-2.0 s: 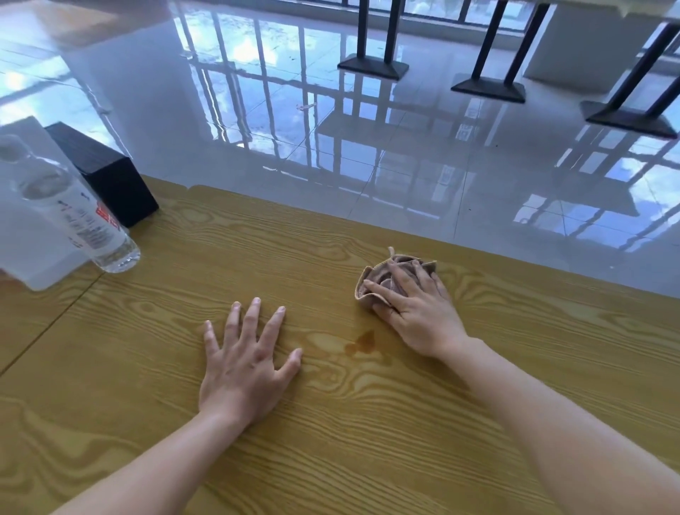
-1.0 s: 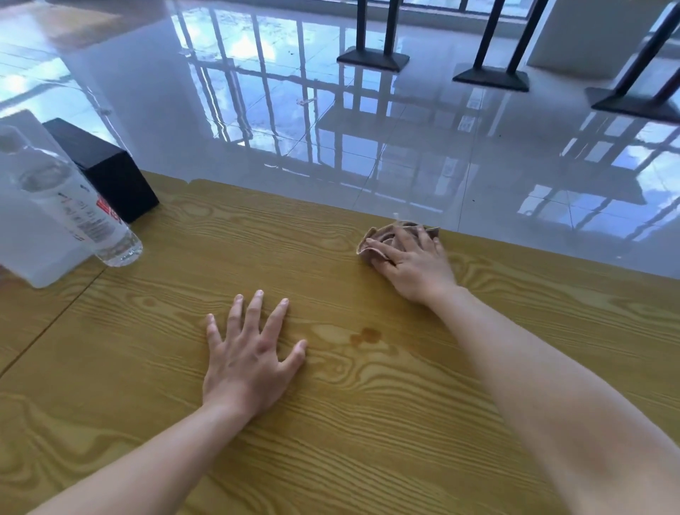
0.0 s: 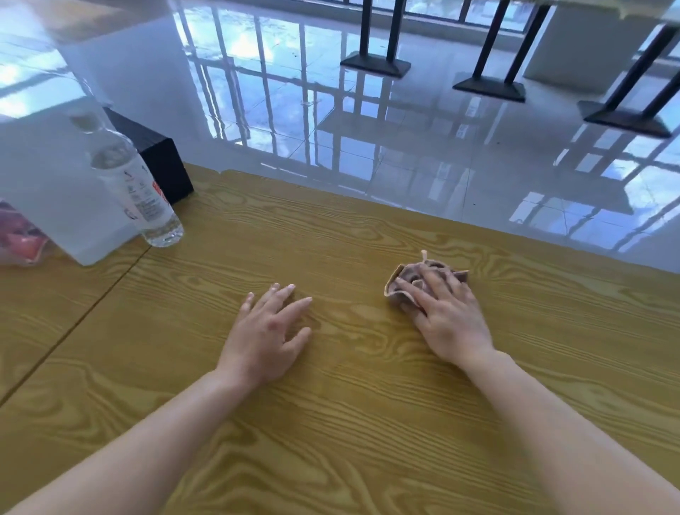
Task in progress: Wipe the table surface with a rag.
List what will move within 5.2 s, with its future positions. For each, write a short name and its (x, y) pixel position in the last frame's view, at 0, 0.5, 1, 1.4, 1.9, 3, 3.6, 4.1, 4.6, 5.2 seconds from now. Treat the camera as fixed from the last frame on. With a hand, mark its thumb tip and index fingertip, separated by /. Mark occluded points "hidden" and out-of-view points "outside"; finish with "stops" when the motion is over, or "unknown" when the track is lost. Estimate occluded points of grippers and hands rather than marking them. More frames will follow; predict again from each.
brown rag: (421, 281) (397, 329) (315, 405) (331, 364) (317, 305) (353, 221) (449, 250) (472, 260) (291, 337) (202, 340)
left hand: (308, 327)/(309, 296) (275, 346)/(274, 308) (275, 345)/(274, 310) (273, 343)/(275, 310) (248, 336)/(256, 312) (208, 316)/(210, 280) (297, 280)/(287, 248) (306, 277)/(297, 244) (171, 341)/(185, 313) (117, 387)/(139, 359)
right hand: (405, 304)/(398, 284) (424, 287)/(426, 276) (293, 434)/(284, 386) (293, 395)/(292, 344) (285, 323)/(284, 288) (321, 221)/(333, 204) (420, 251)/(433, 235) (444, 260)/(456, 242) (230, 359)/(246, 324) (184, 380)/(168, 340)

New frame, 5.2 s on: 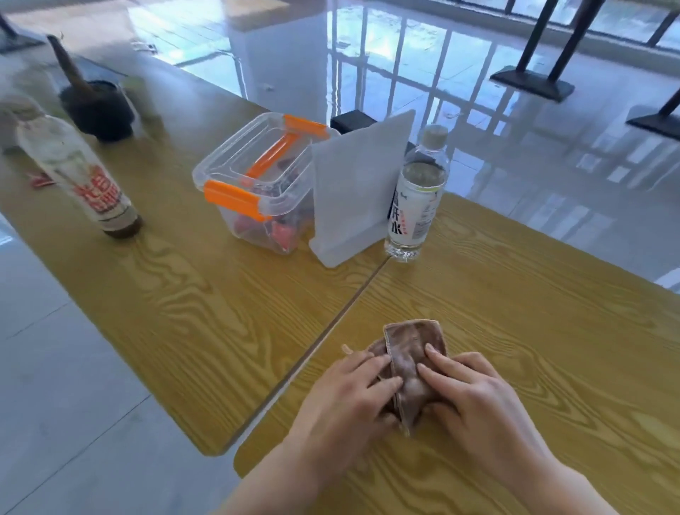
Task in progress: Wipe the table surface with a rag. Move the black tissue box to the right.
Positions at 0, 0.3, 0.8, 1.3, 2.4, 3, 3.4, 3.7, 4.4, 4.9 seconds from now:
brown rag: (408, 366) (330, 343) (252, 314) (235, 307) (216, 300) (205, 305) (205, 305) (205, 305) hidden hidden
black tissue box: (354, 124) (354, 124) (354, 124) (354, 124) (354, 124) (354, 124) (354, 124) (354, 124) (376, 155) (437, 100)
left hand: (395, 420)/(398, 388) (301, 381)/(309, 360) (207, 354)/(214, 328) (196, 339)/(196, 311) (218, 312)/(216, 265) (266, 253)/(267, 221) (290, 95)/(297, 70) (345, 108)/(362, 84) (355, 152)/(391, 132) (412, 102)/(450, 65)
right hand: (428, 423)/(418, 373) (337, 384)/(333, 342) (242, 343)/(240, 305) (216, 327)/(220, 290) (254, 304)/(272, 263) (383, 193)/(385, 162) (484, 71)/(490, 58) (430, 139)/(438, 122) (398, 179)/(398, 150) (461, 138)/(477, 83)

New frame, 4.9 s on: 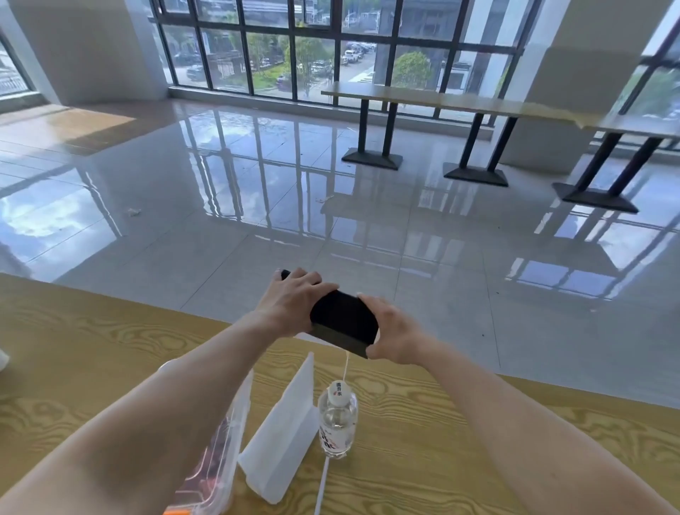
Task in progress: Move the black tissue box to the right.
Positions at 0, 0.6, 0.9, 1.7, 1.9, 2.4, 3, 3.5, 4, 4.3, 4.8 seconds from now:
black tissue box: (335, 317) (476, 359) (555, 431) outside outside outside outside outside outside outside outside
left hand: (314, 320)/(335, 284) (475, 378)/(501, 328) (583, 466)/(614, 411) outside outside outside outside outside outside outside outside
right hand: (365, 351)/(360, 294) (555, 430)/(539, 346) outside/(665, 438) outside outside outside outside outside outside outside outside

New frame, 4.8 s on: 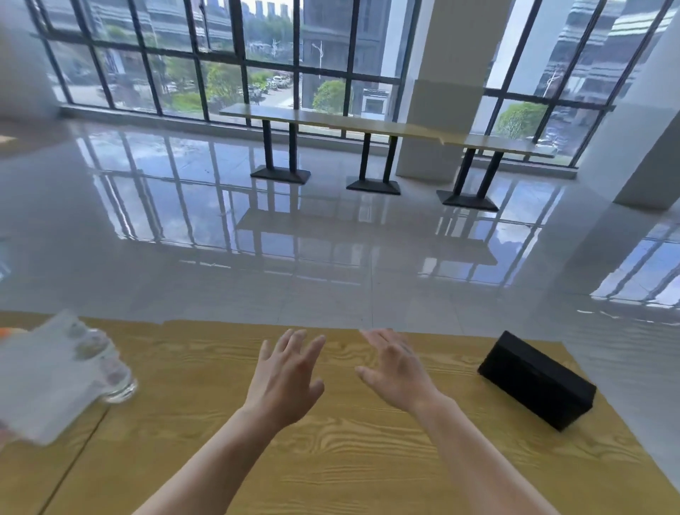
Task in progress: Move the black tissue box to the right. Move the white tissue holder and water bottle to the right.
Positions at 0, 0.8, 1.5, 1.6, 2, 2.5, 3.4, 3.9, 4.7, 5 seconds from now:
white tissue holder: (45, 377) (45, 377) (81, 388) (82, 391) (87, 395) (145, 368) (262, 390) (278, 394) (284, 404) (282, 434)
clear water bottle: (104, 363) (104, 363) (91, 377) (93, 379) (106, 377) (194, 373) (352, 421) (374, 435) (377, 437) (373, 432)
left hand: (322, 375)/(322, 330) (88, 414)/(73, 376) outside outside outside (30, 358)/(53, 350) (203, 378)/(222, 368) (228, 380)/(249, 372) (241, 382)/(258, 379) (251, 399)/(271, 399)
right hand: (355, 366)/(362, 326) (158, 379)/(157, 340) (42, 355)/(42, 323) (48, 354)/(41, 332) (91, 346)/(80, 342) (164, 345)/(164, 335) (342, 397)/(346, 372) (373, 409)/(378, 385) (370, 398)/(373, 371) (308, 422)/(319, 378)

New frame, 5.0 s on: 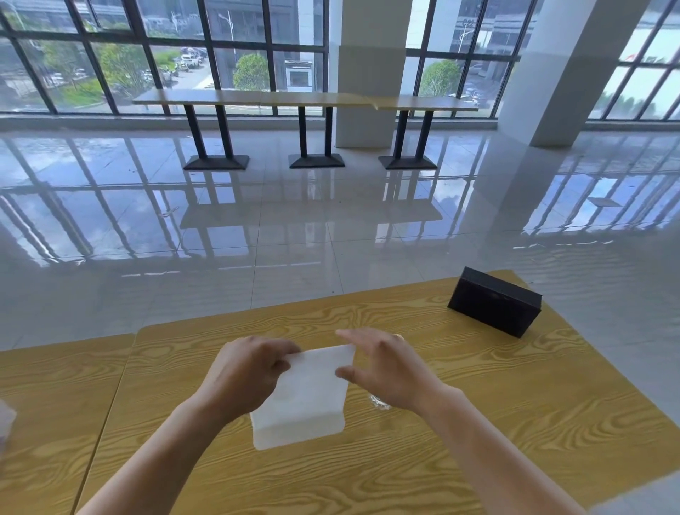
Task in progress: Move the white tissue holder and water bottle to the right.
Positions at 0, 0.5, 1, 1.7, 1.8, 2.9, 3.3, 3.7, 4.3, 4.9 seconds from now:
white tissue holder: (302, 396) (353, 425) (488, 473) (637, 402) (631, 385) (600, 310) (589, 299) (577, 289) (557, 272) (546, 259)
left hand: (282, 360)/(301, 355) (330, 387)/(349, 381) (467, 413)/(482, 417) (586, 357)/(595, 354) (573, 345)/(583, 333) (494, 341)/(466, 320) (492, 342)/(465, 322) (494, 342)/(466, 322) (493, 342)/(465, 324) (489, 344)/(462, 329)
right hand: (339, 365)/(338, 328) (394, 395)/(392, 395) (550, 458)/(546, 462) (679, 388)/(679, 392) (675, 374)/(672, 375) (633, 317)/(639, 321) (615, 306)/(629, 317) (598, 295)/(613, 305) (575, 274)/(587, 282) (563, 259)/(572, 266)

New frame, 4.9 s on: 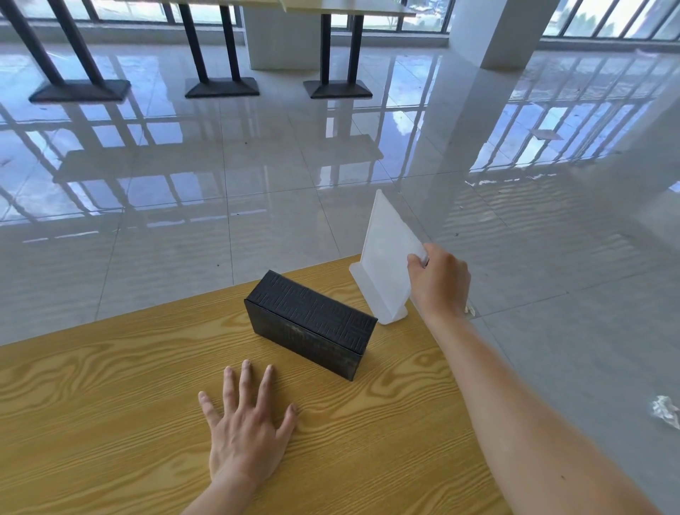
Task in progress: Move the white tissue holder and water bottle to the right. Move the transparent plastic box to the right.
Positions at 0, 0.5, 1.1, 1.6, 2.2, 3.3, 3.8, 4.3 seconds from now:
white tissue holder: (387, 258) (386, 255) (387, 254) (385, 256) (397, 271) (397, 271) hidden hidden
left hand: (294, 404)/(268, 372) (293, 404)/(267, 371) (294, 403)/(268, 371) (291, 401)/(264, 365) (284, 427)/(257, 372) unknown
right hand: (417, 255)/(425, 269) (417, 252)/(425, 266) (416, 253)/(426, 266) (433, 255)/(443, 253) (420, 355)/(430, 332) unknown

